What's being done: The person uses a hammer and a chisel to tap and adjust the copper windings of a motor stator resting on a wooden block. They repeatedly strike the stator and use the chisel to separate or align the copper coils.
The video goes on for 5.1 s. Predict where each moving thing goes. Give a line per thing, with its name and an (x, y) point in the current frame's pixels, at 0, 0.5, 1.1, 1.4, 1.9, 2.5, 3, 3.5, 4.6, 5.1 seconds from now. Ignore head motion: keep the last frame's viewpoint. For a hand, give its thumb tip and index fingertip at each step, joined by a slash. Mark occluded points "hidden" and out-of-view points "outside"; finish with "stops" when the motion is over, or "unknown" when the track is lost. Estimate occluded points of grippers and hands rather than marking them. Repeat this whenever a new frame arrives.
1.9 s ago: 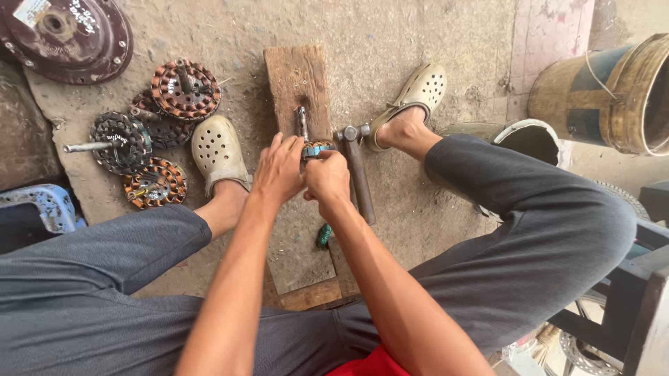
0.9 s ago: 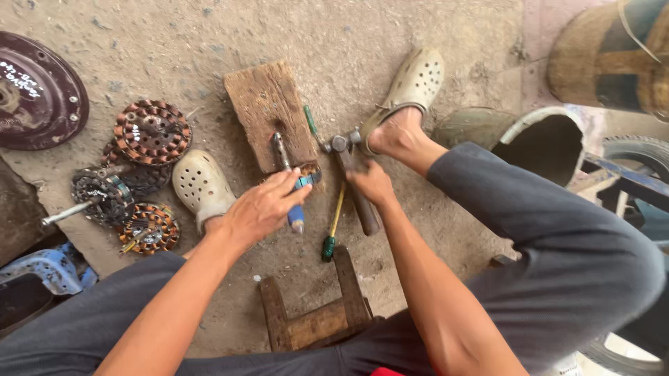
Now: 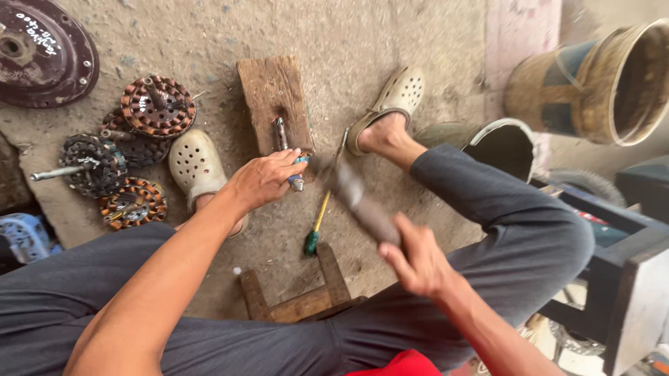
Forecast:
ball-peen hammer with wooden handle: (366, 209) (346, 211) (356, 198) (348, 201) (368, 206) (340, 223) (361, 212) (405, 241) (370, 234) (346, 220)
blue-handled chisel: (296, 181) hidden hidden hidden (305, 175) (305, 176) (305, 176) (304, 181) (308, 173) (307, 175)
left hand: (288, 178)/(302, 163) (290, 177)/(302, 152) (285, 170)/(302, 159) (288, 175)/(302, 160) (294, 171)/(304, 158) (290, 175)/(303, 163) (293, 182)/(308, 170) (293, 178)/(305, 163) (299, 176)/(308, 163) (294, 170)/(302, 149)
right hand: (381, 246)/(387, 234) (374, 247)/(392, 240) (375, 234)/(390, 239) (373, 242)/(391, 239) (386, 243)/(391, 242) (360, 255)/(378, 254) (376, 263)/(380, 267) (403, 274)/(403, 251) (379, 270)/(391, 255) (363, 258)/(376, 265)

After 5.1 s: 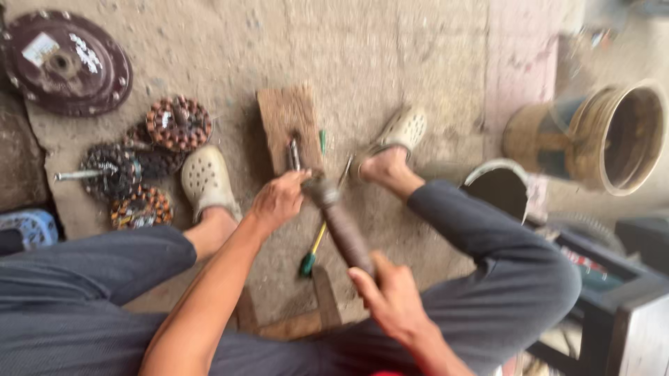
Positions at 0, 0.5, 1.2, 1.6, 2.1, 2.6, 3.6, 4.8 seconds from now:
ball-peen hammer with wooden handle: (345, 232) (388, 241) (419, 239) (424, 235) (421, 230) (420, 234) (415, 232) (387, 222)
blue-handled chisel: (312, 188) (312, 189) (299, 180) (286, 171) (299, 195) (309, 194) (312, 199) (301, 171)
blue-edged motor stator with copper windings and shaft: (301, 175) (310, 177) (320, 171) (320, 176) (320, 176) (320, 176) (320, 176) (313, 161)
left hand: (300, 182)/(310, 163) (298, 188)/(308, 178) (314, 188)/(305, 188) (286, 179)/(279, 165) (303, 201)/(294, 194) (314, 193)/(304, 189) (318, 204)/(306, 210) (310, 164)/(305, 155)
right hand: (359, 269)/(371, 278) (366, 275)/(368, 286) (420, 253)/(408, 268) (424, 251)/(409, 263) (422, 246)/(406, 258) (419, 250)/(404, 259) (413, 252)/(405, 264) (389, 260)/(398, 262)

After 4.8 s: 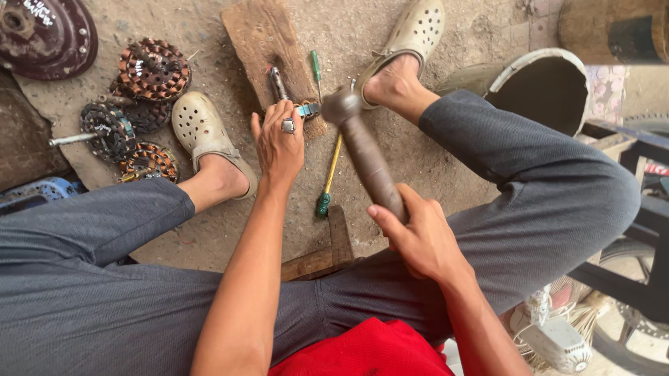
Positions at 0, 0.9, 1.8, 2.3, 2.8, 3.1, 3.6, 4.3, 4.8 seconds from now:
ball-peen hammer with wooden handle: (371, 167) (356, 172) (404, 177) (401, 180) (392, 176) (340, 187) (330, 184) (345, 188) (353, 165)
blue-handled chisel: (289, 124) hidden (276, 154) (293, 152) (294, 142) (294, 140) (296, 138) (297, 134) (283, 143)
blue-edged motor stator with copper windings and shaft: (297, 111) (293, 123) (295, 123) (295, 123) (297, 116) (296, 113) (300, 116) (293, 119) (291, 131)
left hand: (295, 115)/(292, 106) (300, 137)/(296, 103) (290, 151)/(291, 144) (298, 146)/(296, 136) (298, 129)/(286, 111) (309, 132)/(288, 108) (306, 118)/(295, 104) (302, 130)/(293, 115) (302, 137)/(291, 109)
right hand: (374, 209)/(391, 212) (361, 212)/(373, 217) (398, 201)/(398, 211) (393, 206)/(396, 216) (388, 205)/(394, 216) (354, 227)/(367, 204) (346, 215)/(365, 198) (370, 226)/(385, 200) (375, 195)/(401, 182)

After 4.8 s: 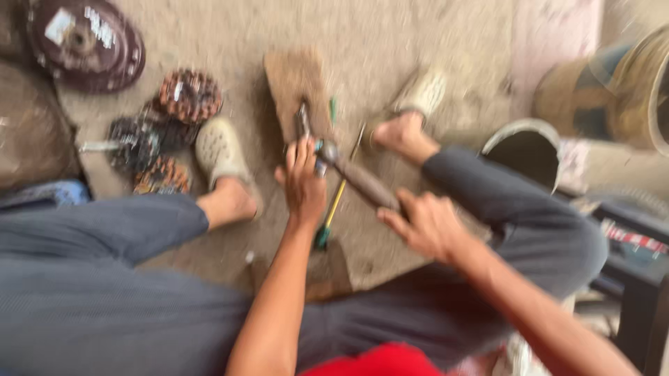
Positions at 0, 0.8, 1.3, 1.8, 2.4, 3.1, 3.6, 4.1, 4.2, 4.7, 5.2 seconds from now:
ball-peen hammer with wooden handle: (366, 185) (383, 183) (381, 189) (391, 183) (388, 187) (390, 187) (390, 188) (387, 189) (389, 189) (387, 184) (373, 214)
blue-handled chisel: (299, 159) (277, 169) (310, 172) (311, 172) (310, 162) (296, 150) (284, 164) (307, 165) (312, 164) (306, 152) (319, 159)
left hand: (316, 156)/(311, 130) (283, 157)/(284, 152) (318, 169)/(310, 161) (317, 167)/(310, 161) (319, 158)/(312, 157) (295, 145)/(283, 153) (289, 157)/(293, 166) (316, 161)/(308, 158) (317, 162)/(316, 164) (313, 143)/(303, 130) (325, 153)/(313, 136)
right hand: (384, 213)/(407, 204) (395, 213)/(411, 198) (395, 217)/(414, 202) (400, 211)/(422, 202) (400, 212)/(420, 200) (401, 213)/(420, 202) (400, 212)/(420, 203) (399, 214)/(420, 204) (398, 213)/(420, 203) (400, 212)/(420, 201) (391, 236)/(396, 212)

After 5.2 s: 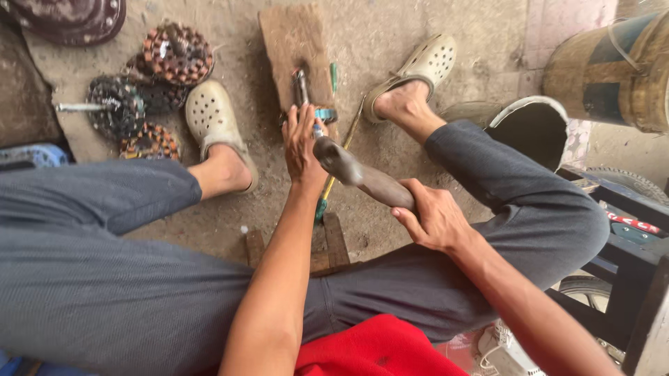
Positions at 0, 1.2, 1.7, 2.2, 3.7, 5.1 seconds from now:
ball-peen hammer with wooden handle: (374, 184) (380, 135) (373, 150) (372, 151) (367, 192) (367, 192)
blue-handled chisel: (317, 129) (267, 131) (245, 128) (267, 117) (331, 124) (333, 112)
blue-edged motor stator with copper windings and shaft: (313, 114) (305, 109) (285, 110) (300, 109) (311, 117) (310, 119)
left hand: (323, 123)/(311, 105) (274, 119)/(275, 123) (257, 125)/(251, 113) (279, 125)/(273, 101) (291, 127)/(290, 110) (295, 127)/(295, 108)
right hand: (392, 207)/(398, 183) (400, 163)/(416, 155) (387, 164)/(402, 169) (385, 173)/(397, 167) (341, 131)/(342, 124) (333, 112)/(331, 104)

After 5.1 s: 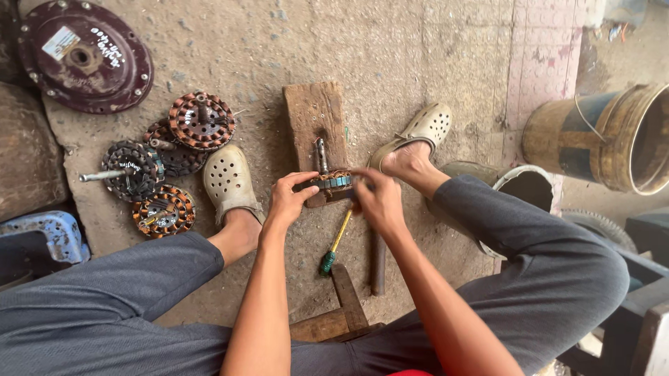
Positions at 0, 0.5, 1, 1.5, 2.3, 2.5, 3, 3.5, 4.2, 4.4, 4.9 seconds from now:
ball-peen hammer with wooden handle: (377, 251) (377, 251) (377, 251) (377, 251) (377, 251) (377, 251) (377, 251) (369, 237) (435, 211) (417, 232) (423, 244)
blue-handled chisel: (359, 182) (348, 230) (329, 220) (331, 208) (341, 193) (340, 193) (339, 193) (334, 200) (340, 193) (339, 195) (345, 191)
blue-edged motor stator with copper windings and shaft: (329, 182) (327, 187) (325, 184) (325, 179) (330, 181) (332, 184) (339, 177) (339, 175) (339, 184) (338, 186) (343, 180)
left hand: (316, 191)/(315, 173) (314, 197)/(317, 175) (304, 192)/(311, 173) (309, 190)/(316, 167) (328, 203)/(324, 165) (339, 195)/(341, 176) (330, 193)/(339, 183) (322, 197)/(340, 183) (330, 198)/(344, 186) stops
right hand: (360, 183)/(355, 174) (354, 235)/(347, 234) (338, 223)/(326, 217) (341, 212)/(330, 205) (358, 172)/(348, 181) (351, 175)/(344, 187) (411, 164)/(397, 167) (356, 238)/(371, 236) (402, 242)/(402, 236) (406, 269)/(417, 262) (406, 277)/(413, 266)

